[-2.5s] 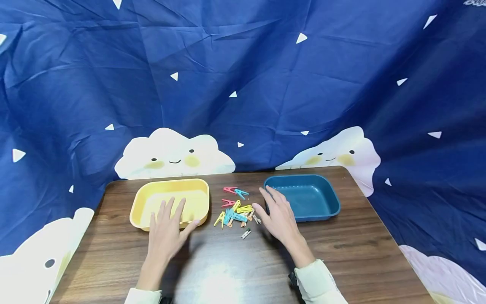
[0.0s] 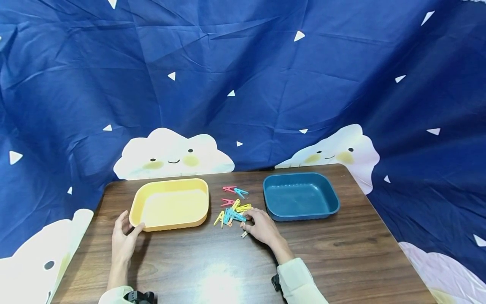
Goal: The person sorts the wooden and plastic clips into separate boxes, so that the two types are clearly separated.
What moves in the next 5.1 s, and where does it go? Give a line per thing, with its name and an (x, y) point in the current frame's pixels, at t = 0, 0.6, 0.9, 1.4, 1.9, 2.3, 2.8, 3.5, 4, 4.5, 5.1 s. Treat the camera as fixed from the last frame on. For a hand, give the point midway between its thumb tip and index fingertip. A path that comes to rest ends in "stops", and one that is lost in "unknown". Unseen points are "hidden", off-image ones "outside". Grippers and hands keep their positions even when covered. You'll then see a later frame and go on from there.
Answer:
light blue plastic clip: (238, 216) (238, 216) (237, 216) (236, 215) (237, 213) (237, 212) (236, 211) (233, 209) (230, 208) (226, 206) (222, 205)
right hand: (247, 221) (247, 220) (248, 220) (248, 218) (249, 216) (248, 215) (246, 214) (243, 212) (240, 210) (236, 209) (232, 207)

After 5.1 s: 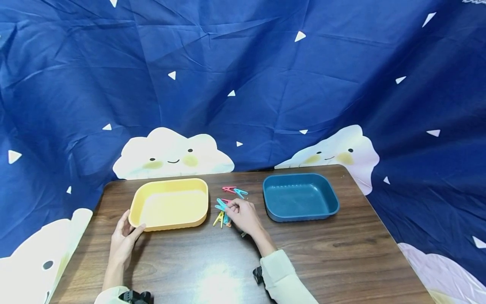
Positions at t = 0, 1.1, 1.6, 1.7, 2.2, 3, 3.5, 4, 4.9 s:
light blue plastic clip: (222, 205) (213, 205) (210, 205) (209, 205) (205, 205) (197, 208) stops
right hand: (231, 207) (224, 208) (221, 208) (220, 208) (216, 208) (207, 209) (209, 209) (216, 207) (239, 192)

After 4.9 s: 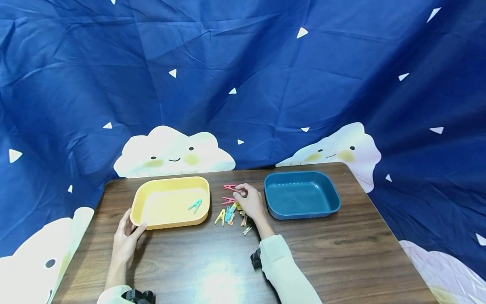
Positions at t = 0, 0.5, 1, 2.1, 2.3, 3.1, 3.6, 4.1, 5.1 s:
light blue plastic clip: (241, 191) (240, 190) (240, 189) (240, 191) (240, 191) (238, 191) (237, 189) (235, 188) (228, 187)

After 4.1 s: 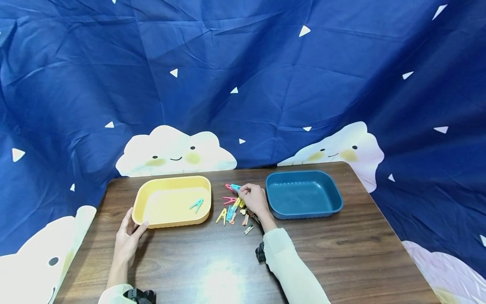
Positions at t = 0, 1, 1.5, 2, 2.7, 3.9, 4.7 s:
light blue plastic clip: (236, 187) (229, 187) (223, 190) (215, 193) (205, 199) (205, 206) (205, 206)
right hand: (246, 191) (239, 191) (233, 193) (225, 197) (215, 202) (211, 204) (215, 201)

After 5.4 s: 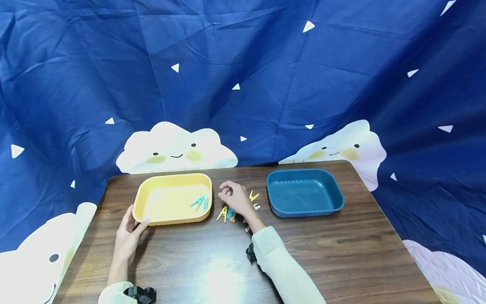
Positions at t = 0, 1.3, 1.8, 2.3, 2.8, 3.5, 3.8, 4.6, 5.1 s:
red plastic clip: hidden (232, 185) (231, 187) (230, 188) (231, 187) (230, 185) (229, 185) (224, 183) (219, 183)
right hand: (225, 191) (238, 186) (238, 187) (239, 189) (240, 188) (238, 186) (237, 186) (232, 184) (227, 184)

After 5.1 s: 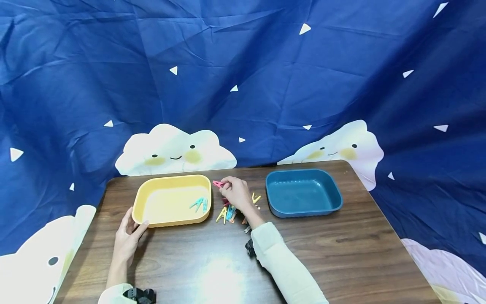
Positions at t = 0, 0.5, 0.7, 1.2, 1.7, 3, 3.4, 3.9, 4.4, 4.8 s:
red plastic clip: (218, 184) (214, 184) (212, 186) (207, 189) (200, 194) (195, 216) stops
right hand: (226, 185) (222, 186) (221, 187) (216, 190) (209, 195) (215, 194) (220, 192) (232, 189) (234, 195) (234, 199)

